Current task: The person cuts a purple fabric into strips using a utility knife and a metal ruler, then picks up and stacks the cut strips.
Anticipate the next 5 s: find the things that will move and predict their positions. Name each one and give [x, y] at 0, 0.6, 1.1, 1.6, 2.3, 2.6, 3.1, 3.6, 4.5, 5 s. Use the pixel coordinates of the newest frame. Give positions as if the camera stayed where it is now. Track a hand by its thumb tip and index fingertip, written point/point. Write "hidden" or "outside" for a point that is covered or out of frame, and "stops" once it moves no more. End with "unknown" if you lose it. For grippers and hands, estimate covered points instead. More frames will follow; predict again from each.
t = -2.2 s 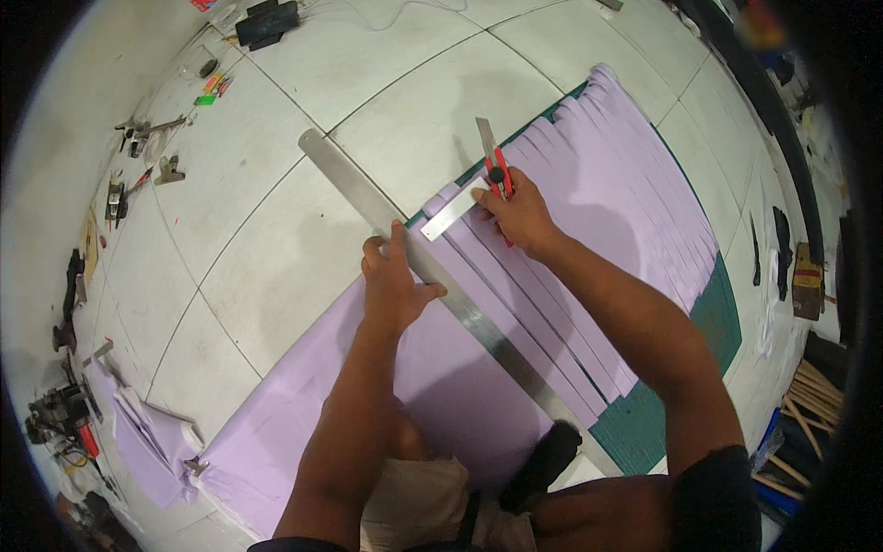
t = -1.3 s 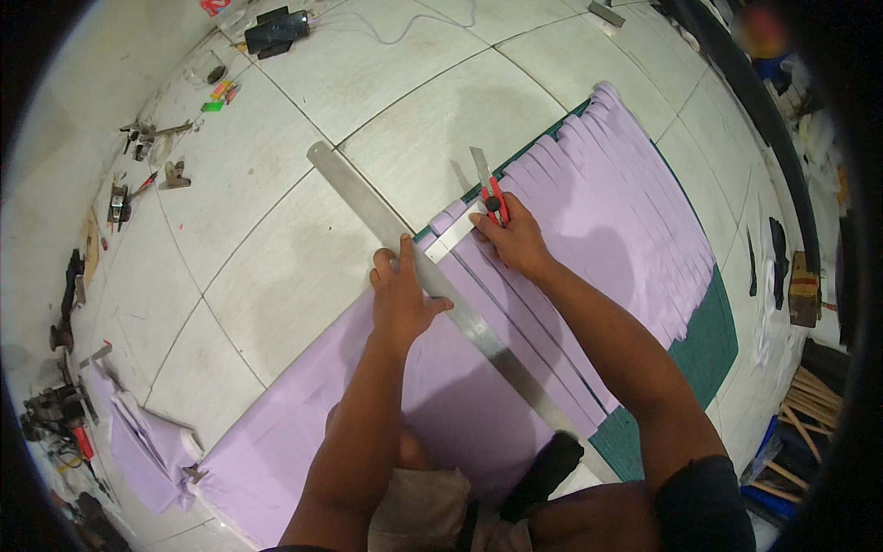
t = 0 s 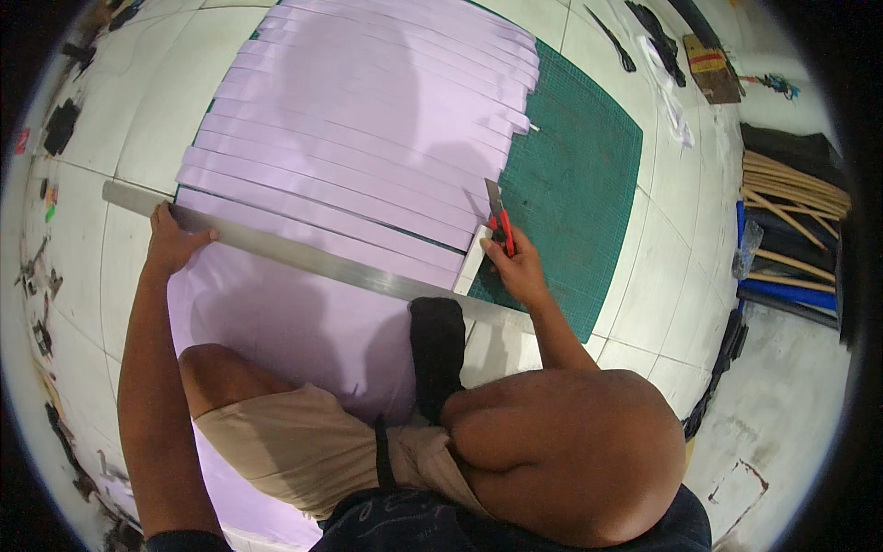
red utility knife: [502, 229] [498, 229] [500, 229] [501, 229] [504, 230] [558, 224] [318, 187] [203, 218] [372, 268] [516, 311]
short metal ruler: [472, 261] [472, 262] [472, 261] [472, 260] [475, 263] [519, 244] [515, 232] stops
left hand: [210, 235]/[160, 201] [208, 237]/[161, 204] [210, 237]/[162, 205] [210, 239]/[162, 204] [214, 237]/[165, 205] [210, 237]/[163, 204] [219, 240]/[165, 206] [221, 238]/[170, 202] [218, 240]/[182, 194] [214, 239]/[182, 193]
right hand: [485, 244]/[489, 229] [482, 244]/[486, 229] [481, 245]/[487, 226] [484, 243]/[489, 226] [488, 247]/[495, 230] [547, 229]/[558, 217] [330, 206]/[336, 189] [224, 235]/[225, 220] [403, 283]/[403, 270] [535, 330]/[532, 313]

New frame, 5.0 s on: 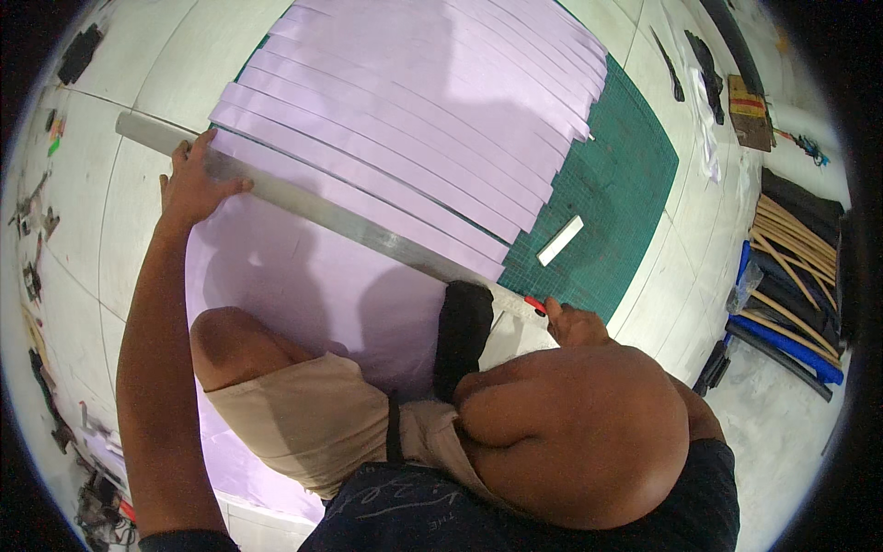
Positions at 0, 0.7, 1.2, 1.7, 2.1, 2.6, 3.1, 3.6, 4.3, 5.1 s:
red utility knife: [538, 306] [269, 166] [230, 162] [296, 186] [475, 275] [546, 301] [256, 160] [224, 160] [473, 274] [532, 256]
left hand: [240, 188]/[209, 133] [252, 192]/[191, 135] [250, 186]/[198, 130] [253, 191]/[217, 134] [246, 188]/[212, 132] [242, 190]/[207, 133] [252, 191]/[193, 133] [245, 191]/[207, 130] stops
right hand: [553, 328]/[553, 311] [295, 189]/[301, 174] [250, 181]/[255, 169] [320, 204]/[317, 189] [503, 297]/[496, 282] [562, 318]/[565, 305] [278, 183]/[287, 171] [243, 182]/[249, 170] [500, 295]/[496, 281] [545, 282]/[549, 261]

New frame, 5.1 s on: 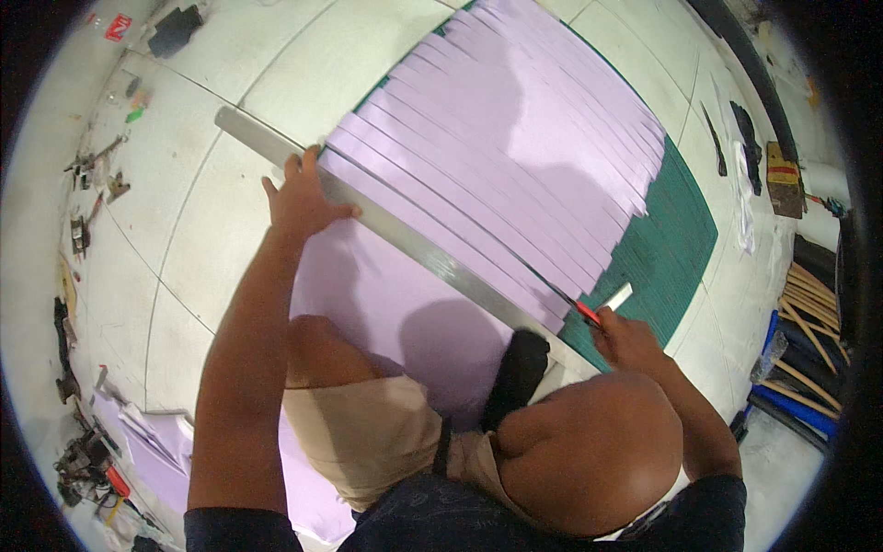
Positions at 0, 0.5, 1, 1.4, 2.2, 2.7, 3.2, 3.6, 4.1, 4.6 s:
red utility knife: [588, 315] [340, 185] [334, 183] [470, 271] [555, 278] [338, 183] [335, 182] [468, 270] [597, 359] [356, 191]
left hand: [350, 213]/[313, 148] [342, 211]/[302, 147] [333, 213]/[321, 155] [336, 208]/[321, 151] [335, 210]/[309, 148] [340, 212]/[301, 147] [338, 212]/[321, 155] [335, 206]/[320, 150] [333, 208]/[317, 151] [342, 213]/[302, 148]
right hand: [596, 337]/[602, 320] [358, 207]/[364, 198] [355, 206]/[358, 197] [492, 294]/[491, 282] [564, 302]/[571, 290] [357, 207]/[362, 199] [352, 207]/[357, 194] [490, 289]/[489, 277] [612, 374]/[613, 362] [376, 216]/[385, 207]

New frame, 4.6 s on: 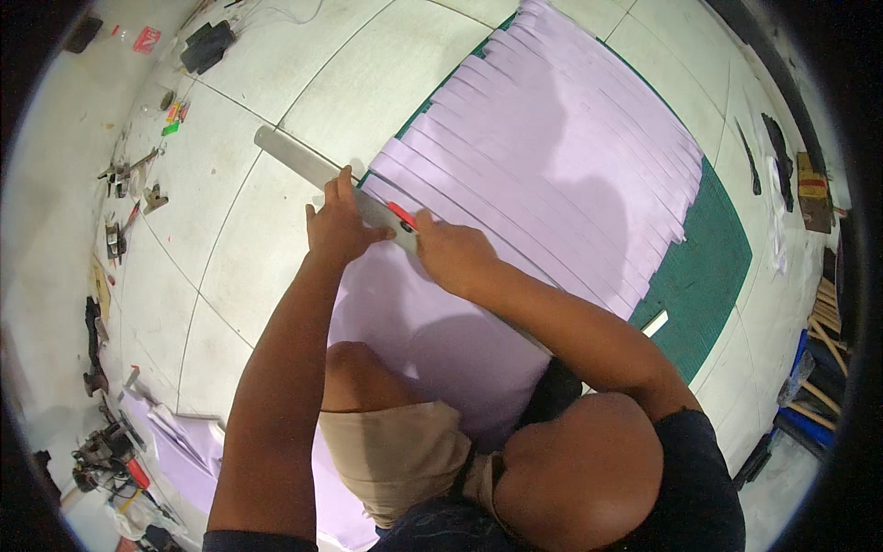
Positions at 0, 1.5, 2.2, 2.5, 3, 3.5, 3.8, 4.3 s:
red utility knife: [402, 217] [635, 388] [428, 245] [400, 223] [384, 211] [388, 212] [452, 258] [593, 370]
left hand: [386, 236]/[345, 170] [377, 230]/[355, 173] [374, 231]/[358, 180] [358, 230]/[368, 184] [358, 225]/[367, 181] stops
right hand: [421, 243]/[431, 234] [644, 401]/[647, 390] [444, 267]/[456, 259] [420, 248]/[427, 236] [411, 238]/[413, 221] [417, 236]/[415, 226] [474, 280]/[473, 267] [610, 387]/[610, 376]

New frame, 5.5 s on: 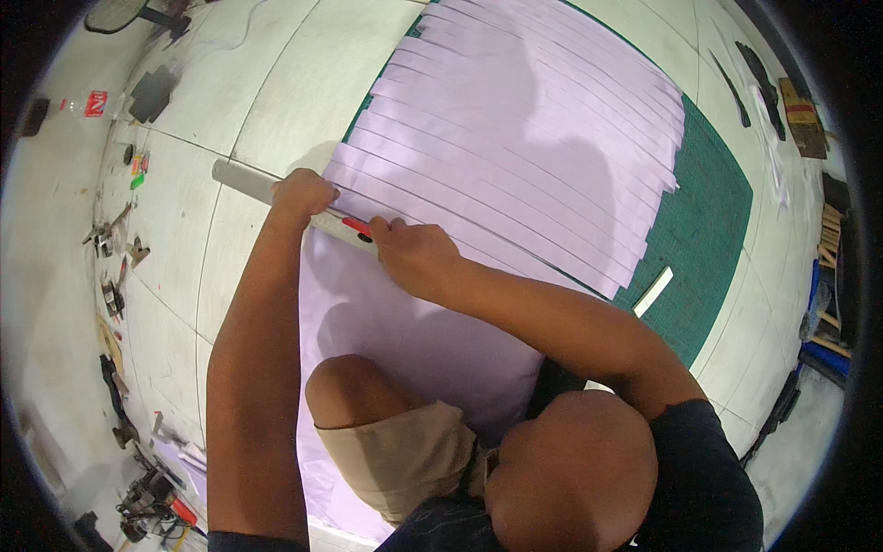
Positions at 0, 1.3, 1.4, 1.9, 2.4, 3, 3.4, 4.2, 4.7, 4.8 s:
red utility knife: [359, 229] [575, 329] [604, 344] [506, 270] [379, 231] [511, 291] [385, 243] [433, 263] [574, 286] [587, 300]
left hand: [330, 193]/[312, 196] [319, 189]/[308, 194] [318, 189]/[308, 195] [335, 189]/[321, 190] [335, 189]/[323, 191] [336, 185]/[322, 188] [334, 184]/[317, 193] [313, 184]/[299, 195] [311, 187]/[290, 182] [298, 188]/[274, 180]
right hand: [387, 251]/[387, 235] [599, 343]/[595, 333] [623, 358]/[622, 350] [524, 295]/[530, 278] [403, 250]/[406, 235] [535, 308]/[536, 293] [416, 265]/[417, 246] [463, 279]/[459, 267] [564, 313]/[576, 298] [575, 324]/[589, 307]

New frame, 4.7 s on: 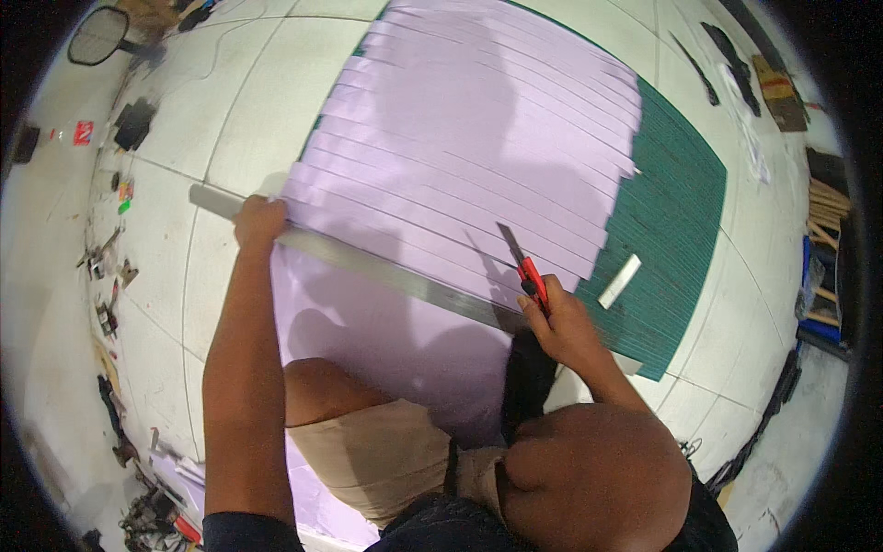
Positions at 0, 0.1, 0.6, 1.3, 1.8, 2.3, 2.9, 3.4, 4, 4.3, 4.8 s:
red utility knife: [531, 280] [548, 294] [619, 300] outside [446, 130] [531, 164] [778, 170] [826, 213] [713, 201] [688, 148] [654, 43]
left hand: [279, 204]/[261, 200] [267, 206]/[246, 199] [304, 412]/[280, 408] [346, 416]/[313, 422] unknown
right hand: [522, 308]/[536, 292] [536, 318]/[552, 301] [609, 322]/[619, 313] [281, 255]/[521, 105] [441, 183]/[488, 164] [520, 203]/[550, 195] [757, 198]/[767, 184] [815, 244]/[827, 231] [709, 215]/[715, 202] [688, 162]/[694, 148] [652, 50]/[659, 45]

